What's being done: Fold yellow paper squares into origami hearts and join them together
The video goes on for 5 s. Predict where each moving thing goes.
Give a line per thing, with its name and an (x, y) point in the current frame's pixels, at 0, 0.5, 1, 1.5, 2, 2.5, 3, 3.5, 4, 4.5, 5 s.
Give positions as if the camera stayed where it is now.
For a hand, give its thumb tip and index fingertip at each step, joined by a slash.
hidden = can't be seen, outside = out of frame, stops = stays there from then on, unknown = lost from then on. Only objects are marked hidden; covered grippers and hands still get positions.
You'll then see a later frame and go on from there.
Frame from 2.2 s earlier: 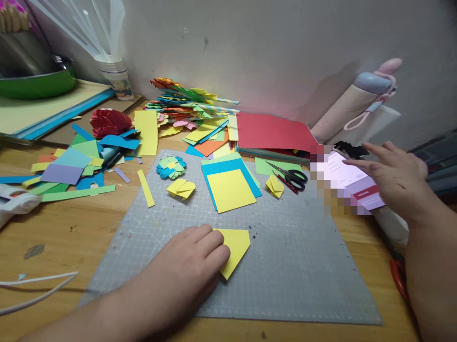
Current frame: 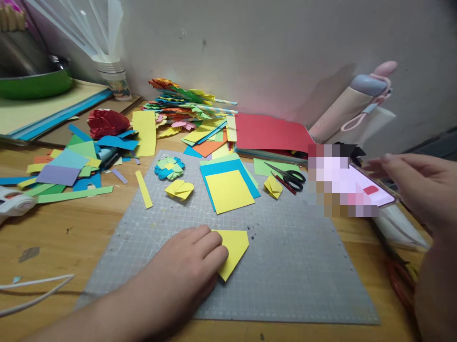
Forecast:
partly folded yellow origami paper: (229, 249) (225, 244) (226, 245) (223, 240) (222, 242) (223, 242) (218, 235) stops
left hand: (215, 263)/(216, 271) (221, 272)/(218, 278) (218, 263)/(216, 272) (217, 256)/(216, 265) (213, 259)/(210, 273) (210, 257)/(214, 265) (214, 249)/(210, 256) (212, 237)/(202, 248) (211, 235)/(198, 248) (212, 234)/(204, 241) (215, 232)/(215, 239)

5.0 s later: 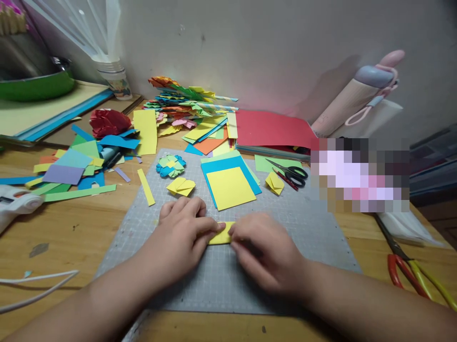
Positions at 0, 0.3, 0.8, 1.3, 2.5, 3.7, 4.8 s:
partly folded yellow origami paper: (221, 234) (221, 231) (216, 234) (218, 233) (223, 231) (223, 234) (215, 243)
left hand: (216, 228)/(217, 235) (213, 228)/(218, 234) (203, 225)/(224, 229) (210, 225)/(223, 229) (213, 231)/(221, 230) (216, 245)/(224, 233) (226, 224)/(219, 230)
right hand: (237, 247)/(233, 245) (236, 273)/(214, 252) (235, 281)/(215, 271) (234, 286)/(210, 266) (252, 289)/(221, 260) (241, 262)/(230, 256) (215, 223)/(229, 234)

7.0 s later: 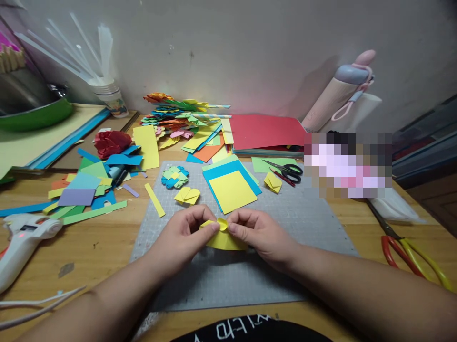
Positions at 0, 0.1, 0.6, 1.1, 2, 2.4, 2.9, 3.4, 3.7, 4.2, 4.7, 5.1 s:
partly folded yellow origami paper: (224, 237) (224, 238) (227, 242) (233, 250) (225, 242) (224, 232) (228, 237) (226, 240) (225, 243) (223, 243) (223, 243) (224, 248)
left hand: (222, 223)/(214, 232) (222, 224)/(215, 233) (226, 228)/(217, 238) (227, 233)/(220, 243) (222, 226)/(215, 237) (220, 217)/(216, 222) (227, 228)/(227, 228) (228, 227)/(225, 232) (230, 230)/(222, 236) (229, 229)/(223, 239) (228, 228)/(220, 240) (231, 231)/(224, 239)
right hand: (227, 226)/(230, 234) (227, 227)/(230, 234) (227, 229)/(234, 238) (230, 235)/(238, 246) (228, 231)/(232, 238) (234, 222)/(234, 234) (232, 225)/(234, 231) (230, 226)/(235, 237) (231, 232)/(242, 247) (229, 232)/(242, 249) (229, 234)/(246, 251) (233, 227)/(238, 240)

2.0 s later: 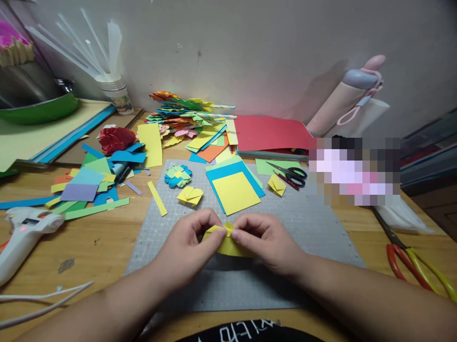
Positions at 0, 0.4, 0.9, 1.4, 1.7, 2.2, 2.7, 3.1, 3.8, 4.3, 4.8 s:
partly folded yellow origami paper: (228, 243) (227, 233) (232, 238) (230, 242) (229, 245) (226, 244) (226, 244) (227, 250) (228, 262) (230, 249) (230, 243)
left hand: (226, 228)/(219, 238) (224, 218)/(219, 223) (231, 229)/(231, 229) (232, 229)/(228, 233) (234, 232)/(225, 237) (233, 231)/(226, 241) (231, 230)/(223, 241) (234, 233)/(227, 240) (238, 241)/(225, 249) (234, 234)/(225, 243) (227, 234)/(221, 241)
right hand: (232, 233)/(236, 240) (238, 224)/(237, 236) (236, 226)/(237, 233) (234, 228)/(238, 238) (235, 234)/(245, 250) (233, 234)/(246, 252) (233, 236)/(250, 253) (237, 229)/(242, 243) (236, 237)/(245, 248) (239, 229)/(244, 239) (233, 234)/(237, 237)

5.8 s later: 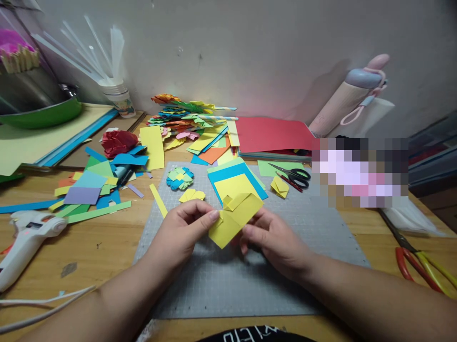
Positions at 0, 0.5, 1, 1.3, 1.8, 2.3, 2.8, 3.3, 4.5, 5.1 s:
partly folded yellow origami paper: (234, 218) (251, 237) (252, 240) (253, 242) (255, 245) (256, 245) (254, 254) (253, 246) (251, 249) (250, 253)
left hand: (221, 214)/(216, 222) (238, 233)/(232, 241) (240, 239)/(237, 242) (240, 239)/(235, 244) (241, 238)/(235, 248) (240, 240)/(230, 249) (239, 251)/(225, 266) (241, 248)/(227, 266) (238, 243)/(229, 251) (241, 252)/(228, 254)
right hand: (241, 229)/(234, 216) (237, 229)/(235, 232) (240, 230)/(235, 237) (241, 234)/(236, 236) (241, 237)/(239, 240) (239, 239)/(242, 241) (238, 251)/(238, 252) (241, 239)/(237, 249) (237, 245)/(232, 255) (235, 252)/(233, 261)

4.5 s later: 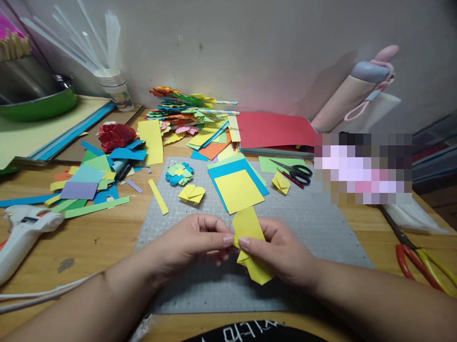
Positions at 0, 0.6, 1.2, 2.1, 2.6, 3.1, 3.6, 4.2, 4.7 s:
partly folded yellow origami paper: (252, 245) (250, 250) (251, 256) (251, 257) (251, 258) (251, 255) (254, 261) (254, 264) (252, 267)
left hand: (239, 239)/(229, 247) (242, 248)/(228, 250) (236, 248)/(224, 252) (236, 244)/(223, 258) (232, 251)/(223, 263) (228, 255)/(216, 269) (240, 240)/(232, 254) (243, 243)/(230, 255) (244, 246)/(227, 259)
right hand: (237, 242)/(232, 251) (236, 248)/(233, 258) (234, 252)/(240, 261) (235, 244)/(241, 254) (235, 247)/(243, 255) (237, 260)/(251, 279) (242, 242)/(236, 254) (244, 245)/(239, 258) (243, 250)/(242, 262)

